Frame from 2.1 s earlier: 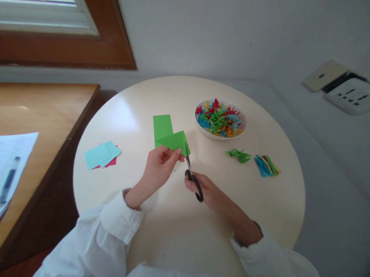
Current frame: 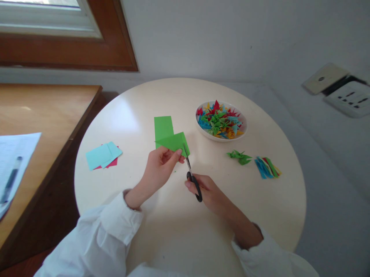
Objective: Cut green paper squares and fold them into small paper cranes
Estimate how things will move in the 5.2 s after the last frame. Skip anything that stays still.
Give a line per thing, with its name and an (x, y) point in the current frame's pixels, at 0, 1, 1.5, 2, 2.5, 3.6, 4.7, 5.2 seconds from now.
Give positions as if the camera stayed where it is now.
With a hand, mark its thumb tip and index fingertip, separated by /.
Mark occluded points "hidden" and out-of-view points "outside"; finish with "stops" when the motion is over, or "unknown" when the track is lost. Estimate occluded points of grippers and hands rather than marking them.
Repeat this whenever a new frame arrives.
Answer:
left hand: (183, 151)/(180, 158) (185, 151)/(180, 157) (181, 148)/(179, 155) (182, 150)/(180, 157) (183, 151)/(180, 159) (183, 151)/(180, 159) (186, 153)/(181, 166) (186, 153)/(183, 165)

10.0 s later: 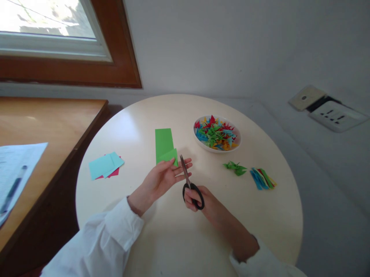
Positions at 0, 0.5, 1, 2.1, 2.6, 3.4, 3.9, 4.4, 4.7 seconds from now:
black-handled scissors: (188, 183) (201, 171) (203, 172) (202, 179) stops
small green paper square: (168, 156) (167, 156) (167, 155) (174, 162) (181, 166) (185, 170) (184, 174) (186, 174) (187, 176)
narrow green paper offcut: (176, 158) (177, 165) (178, 165) (200, 167) (266, 172) (267, 177) (267, 180) stops
left hand: (176, 160)/(183, 159) (173, 158)/(179, 156) (175, 158)/(179, 156) (182, 167)/(181, 169) (187, 173)/(188, 167) (192, 179)/(189, 186) (190, 183)/(189, 188) (186, 169)/(186, 177) (186, 171)/(186, 177)
right hand: (184, 189)/(192, 202) (196, 177)/(202, 185) (206, 178)/(208, 175) (203, 178)/(201, 184) (271, 178)/(267, 184) (264, 169)/(262, 181) (191, 173)/(190, 175) (189, 173)/(194, 177) (189, 176)/(193, 177)

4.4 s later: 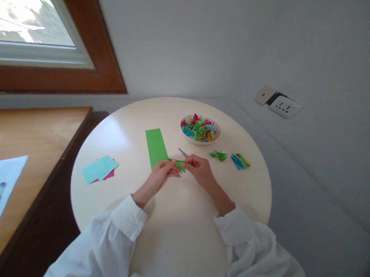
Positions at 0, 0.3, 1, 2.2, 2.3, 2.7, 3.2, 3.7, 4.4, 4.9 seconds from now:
small green paper square: (178, 165) (179, 165) (180, 167) (179, 166) (181, 168) (181, 185) (180, 180) stops
left hand: (178, 159)/(178, 167) (178, 161)/(179, 167) (177, 170)/(175, 169) (176, 164)/(176, 163) (177, 166)/(177, 165) (174, 187)/(180, 186) (173, 186)/(174, 187) (173, 182)/(172, 187) (172, 184)/(170, 189) (172, 183)/(170, 190)
right hand: (181, 164)/(185, 167) (181, 165)/(185, 166) (184, 160)/(185, 164) (191, 169)/(182, 166) (189, 172)/(182, 173) (187, 188)/(183, 191) (187, 184)/(185, 187) (183, 178)/(183, 181) stops

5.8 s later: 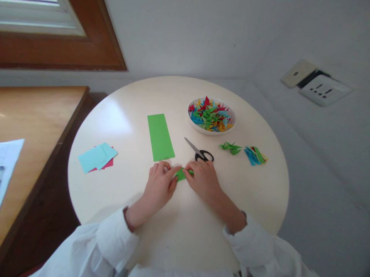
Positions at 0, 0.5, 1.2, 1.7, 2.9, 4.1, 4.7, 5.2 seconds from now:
small green paper square: (182, 175) (183, 174) (185, 174) (184, 173) (183, 173) (184, 174) (183, 161) (184, 156)
left hand: (174, 177)/(182, 167) (174, 178)/(181, 168) (175, 178)/(180, 168) (172, 172)/(181, 168) (170, 174)/(180, 163) (177, 178)/(182, 180) (174, 163)/(179, 162) (176, 162)/(179, 161)
right hand: (186, 169)/(186, 172) (184, 171)/(186, 172) (201, 173)/(193, 169) (188, 188)/(179, 179) (189, 179)/(191, 169) (194, 189)/(183, 179) (191, 162)/(186, 161) (190, 159)/(188, 159)

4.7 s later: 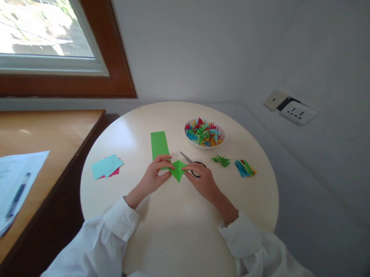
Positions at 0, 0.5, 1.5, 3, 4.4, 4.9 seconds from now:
left hand: (171, 172)/(175, 170) (173, 170)/(175, 170) (173, 174)/(174, 169) (181, 176)/(180, 167) (179, 168)/(174, 160) (180, 169)/(175, 161)

